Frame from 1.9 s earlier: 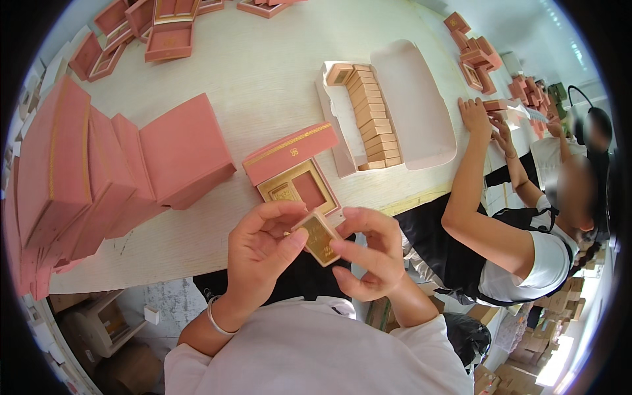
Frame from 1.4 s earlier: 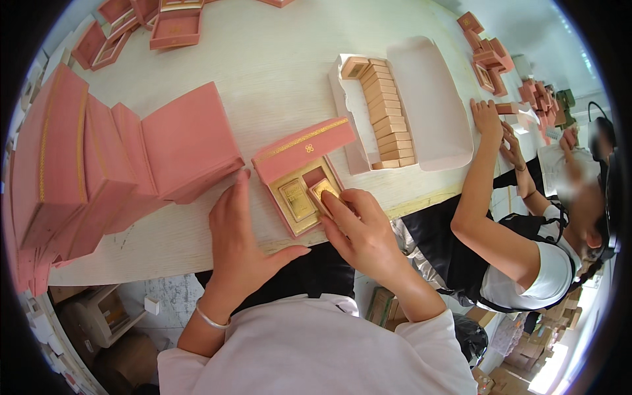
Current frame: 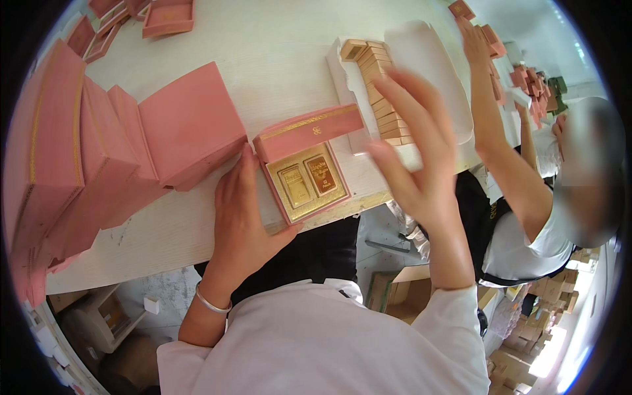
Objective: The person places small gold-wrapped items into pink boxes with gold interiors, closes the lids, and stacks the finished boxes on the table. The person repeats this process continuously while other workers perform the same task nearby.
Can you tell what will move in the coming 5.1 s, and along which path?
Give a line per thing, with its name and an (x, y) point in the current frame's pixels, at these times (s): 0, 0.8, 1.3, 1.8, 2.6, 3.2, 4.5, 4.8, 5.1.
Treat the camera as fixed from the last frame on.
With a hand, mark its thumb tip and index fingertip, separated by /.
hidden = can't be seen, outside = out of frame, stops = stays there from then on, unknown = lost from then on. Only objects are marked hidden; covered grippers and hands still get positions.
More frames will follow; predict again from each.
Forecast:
pink box with gold interior: (307, 166) (336, 180) (206, 85) stops
pink box with gold interior: (169, 16) (169, 16) (169, 16) (179, 3) (335, 182) (303, 167) (321, 160) (319, 161) (325, 158)
small gold bar packet: (352, 49) (352, 49) (352, 49) (352, 49) (352, 49) (342, 51) (329, 193) (303, 183) (309, 184)
left hand: (291, 222)/(248, 147) (372, 235)/(446, 195) (299, 280)/(306, 272) (238, 214)/(237, 213) (326, 228)/(275, 163) (301, 217)/(283, 173) (297, 209)/(256, 147) (310, 216)/(269, 143) (313, 211)/(277, 140)
right hand: (357, 140)/(378, 93) (327, 249)/(351, 168) (301, 86)/(310, 39) outside (334, 230)/(365, 196) (354, 58)/(353, 52) (325, 220)/(331, 202) (320, 222)/(315, 195) (321, 228)/(316, 208)

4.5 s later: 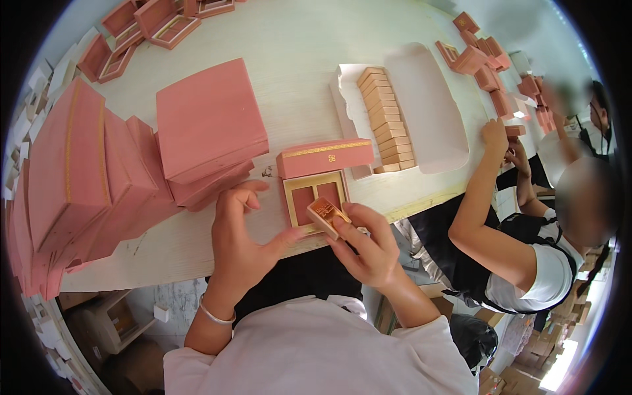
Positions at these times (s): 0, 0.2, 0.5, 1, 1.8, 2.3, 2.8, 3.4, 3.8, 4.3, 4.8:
small gold bar packet: (327, 216) (304, 206) (309, 208) (308, 203) stops
small gold bar packet: hidden hidden hidden hidden (382, 164) (419, 165) (340, 240) (338, 227) (332, 202) (328, 199) (328, 191)
left hand: (298, 231)/(260, 173) (312, 236)/(272, 169) (316, 232)/(280, 167) (316, 236)/(283, 167) (311, 238)/(269, 175) (320, 257)/(314, 219) (317, 243)/(306, 214) (337, 261)/(333, 228) (307, 226)/(279, 179) (306, 230)/(293, 180) (309, 230)/(291, 181)
right hand: (325, 241)/(329, 225) (321, 243)/(315, 217) (322, 248)/(317, 230) (319, 222)/(324, 210) (379, 171)/(376, 162) (433, 162)/(434, 148) (342, 257)/(343, 226) (341, 249)/(344, 219) (347, 221)/(343, 196) (348, 218)/(337, 196) (342, 203)/(333, 188)

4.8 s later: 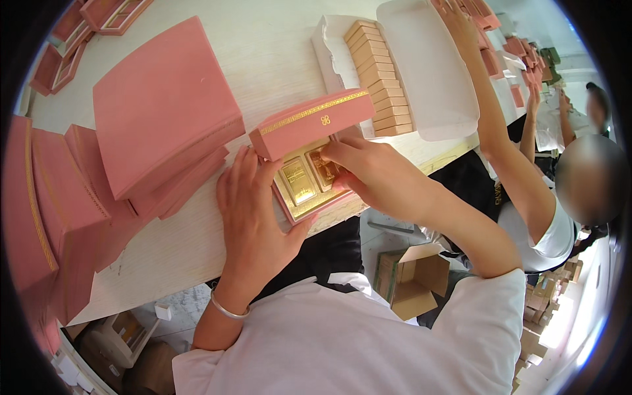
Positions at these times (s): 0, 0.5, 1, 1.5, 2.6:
pink box with gold interior: (312, 154) (306, 156) (317, 175) (314, 37) (185, 95)
left hand: (305, 211)/(279, 159) (303, 218)/(251, 152) (306, 218)/(264, 148) (459, 303)/(557, 341) (256, 273)/(259, 279)
right hand: (341, 178)/(329, 161) (366, 88)/(358, 39) (320, 241)/(309, 207) (336, 121)/(361, 54) outside

